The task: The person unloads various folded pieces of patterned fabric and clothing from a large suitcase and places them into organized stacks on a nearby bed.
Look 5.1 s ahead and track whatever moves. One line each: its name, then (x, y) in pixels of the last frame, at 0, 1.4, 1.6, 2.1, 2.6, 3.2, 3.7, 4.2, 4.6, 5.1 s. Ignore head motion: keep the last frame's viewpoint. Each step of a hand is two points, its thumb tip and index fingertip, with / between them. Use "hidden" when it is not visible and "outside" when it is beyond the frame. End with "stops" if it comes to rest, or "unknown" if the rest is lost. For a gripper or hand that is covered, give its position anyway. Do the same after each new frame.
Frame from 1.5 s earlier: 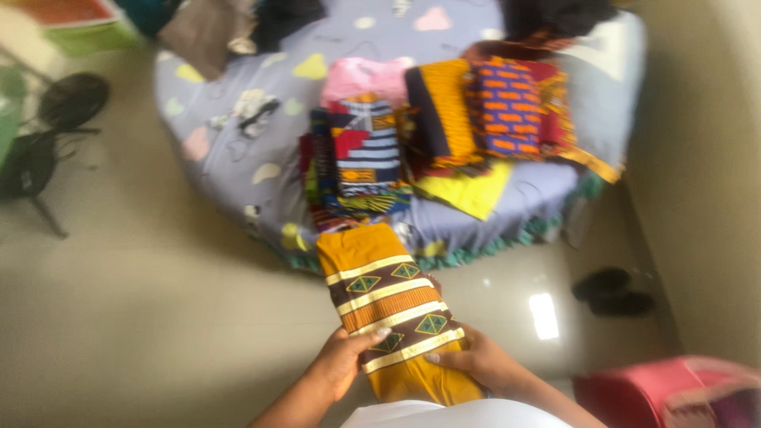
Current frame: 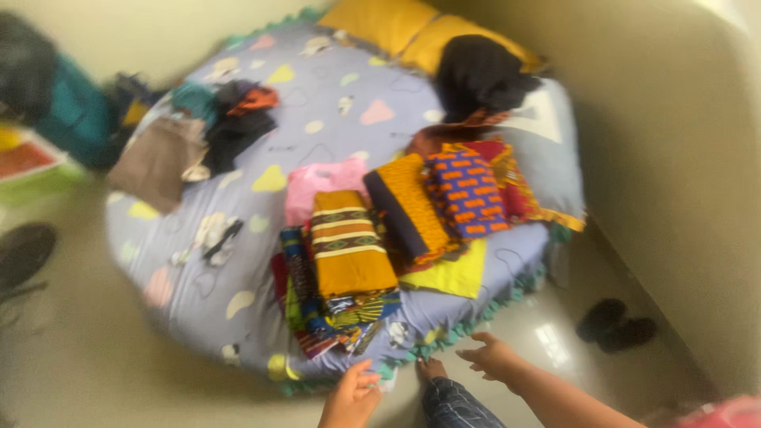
left hand: (380, 391)/(370, 364) outside outside outside outside outside outside outside outside outside
right hand: (459, 356)/(472, 340) outside outside outside outside outside outside outside outside outside

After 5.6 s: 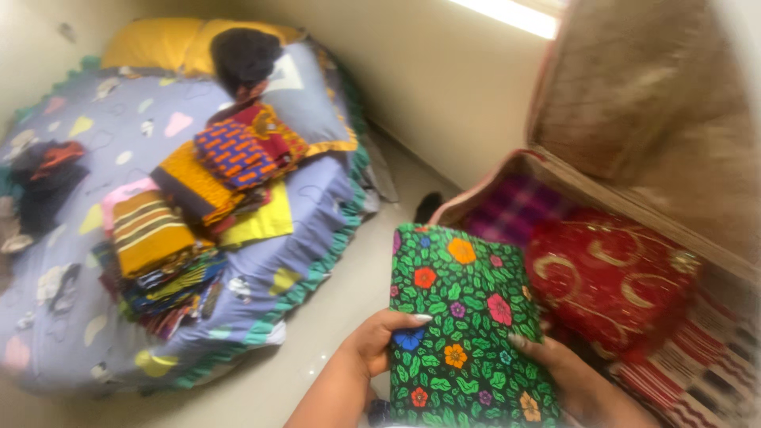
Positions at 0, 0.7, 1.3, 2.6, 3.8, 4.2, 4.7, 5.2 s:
green floral fabric: (466, 323) (331, 268) (328, 157) (250, 138) stops
cream, red and black geometric fabric: (690, 357) (690, 357) (690, 357) (690, 357) (690, 357) (690, 357) (705, 363) outside
left hand: (422, 321)/(442, 314) (299, 278)/(307, 268) (294, 237)/(301, 242) (278, 250)/(282, 251) (481, 304)/(480, 306) (532, 321)/(530, 321) (552, 322)/(550, 323) (554, 332)/(549, 334)
right hand: (515, 335)/(494, 340) (362, 270)/(371, 261) (339, 163)/(352, 154) (301, 232)/(320, 216) (597, 383)/(600, 382) (642, 387)/(624, 396) (687, 373)/(662, 377) outside

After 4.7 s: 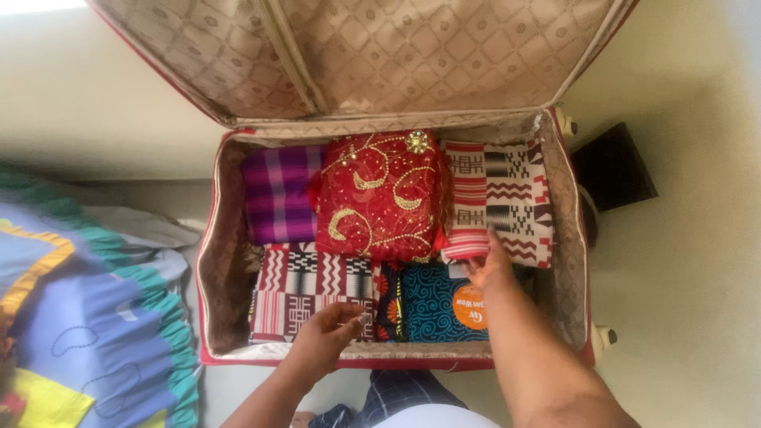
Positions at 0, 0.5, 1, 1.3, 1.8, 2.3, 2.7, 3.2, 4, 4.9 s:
cream, red and black geometric fabric: (497, 202) (522, 195) (365, 248) (262, 337) outside outside outside outside outside outside
left hand: (357, 322)/(361, 315) (366, 327)/(369, 321) (261, 281)/(320, 272) (200, 360)/(217, 332) outside outside outside outside outside (288, 357)/(287, 341)
right hand: (490, 227)/(482, 238) (513, 191)/(529, 182) (391, 294)/(387, 275) (355, 402)/(339, 369) (239, 412)/(252, 382) outside outside outside (130, 392)/(117, 353) (468, 293)/(482, 280)

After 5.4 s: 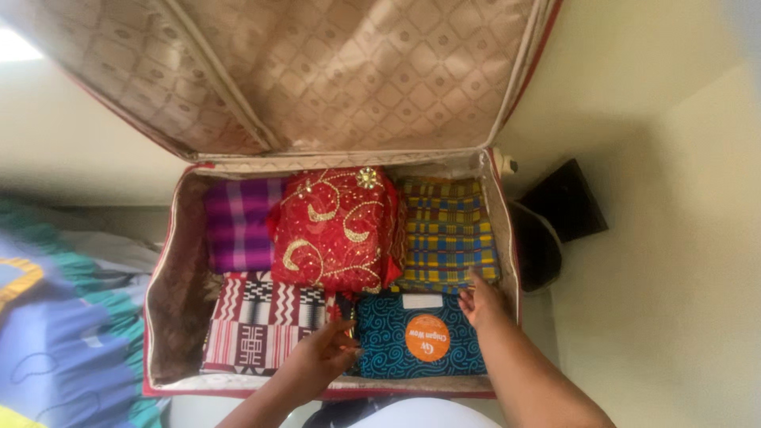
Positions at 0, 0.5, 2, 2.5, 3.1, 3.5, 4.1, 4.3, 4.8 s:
yellow and blue plaid fabric: (446, 234) (440, 237) (347, 290) (324, 335) outside outside outside outside outside
left hand: (358, 352)/(353, 324) (325, 367)/(323, 354) (337, 331)/(338, 322) (259, 409)/(294, 379) outside outside outside outside outside
right hand: (470, 268)/(469, 280) (452, 246)/(458, 259) (365, 349)/(369, 356) (372, 249)/(333, 285) (202, 407)/(177, 399) outside outside outside outside

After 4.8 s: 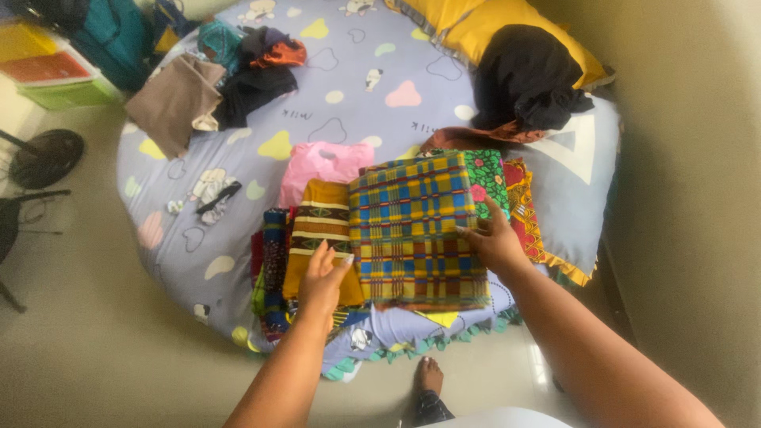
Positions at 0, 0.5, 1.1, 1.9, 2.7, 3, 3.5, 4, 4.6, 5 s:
yellow and blue plaid fabric: (416, 232) (388, 230) stops
left hand: (349, 262)/(330, 244) (365, 345)/(364, 334) outside/(350, 413) outside outside outside outside outside outside outside
right hand: (461, 233)/(484, 205) (462, 335)/(485, 304) outside/(482, 419) outside outside outside outside outside outside outside

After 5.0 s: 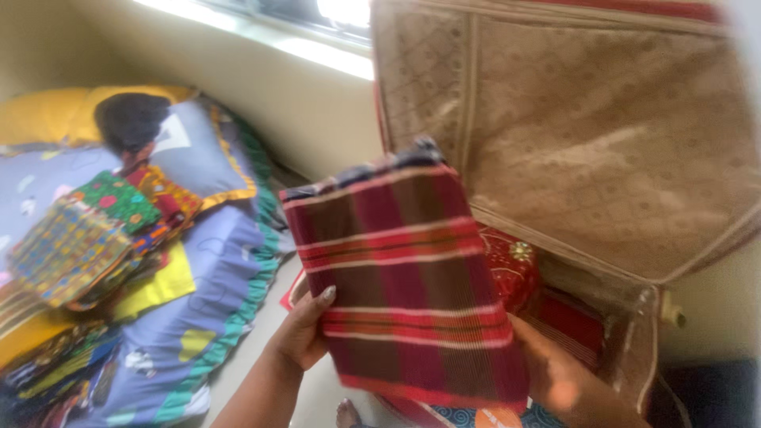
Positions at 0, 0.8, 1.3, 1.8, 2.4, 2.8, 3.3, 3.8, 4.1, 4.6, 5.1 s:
brown and maroon striped fabric: (402, 279) (160, 360) (72, 365) (79, 306) (67, 212) (49, 214) (24, 220) (24, 220) (24, 220) hidden hidden
left hand: (332, 289)/(353, 268) (198, 346)/(207, 333) (136, 398)/(157, 374) (158, 346)/(158, 349) (160, 286)/(125, 285) (161, 312)/(132, 302) (172, 354)/(145, 331) (195, 376)/(179, 341) (255, 358)/(251, 318) (399, 348)/(397, 309) (400, 353)/(402, 319)
right hand: (553, 360)/(483, 309) (266, 354)/(259, 315) (192, 353)/(199, 331) (162, 304)/(174, 269) (157, 234)/(144, 213) (156, 243)/(146, 220) (255, 306)/(257, 267) (280, 344)/(302, 296) (346, 372)/(373, 319) (484, 386)/(500, 366) (531, 360)/(554, 369)

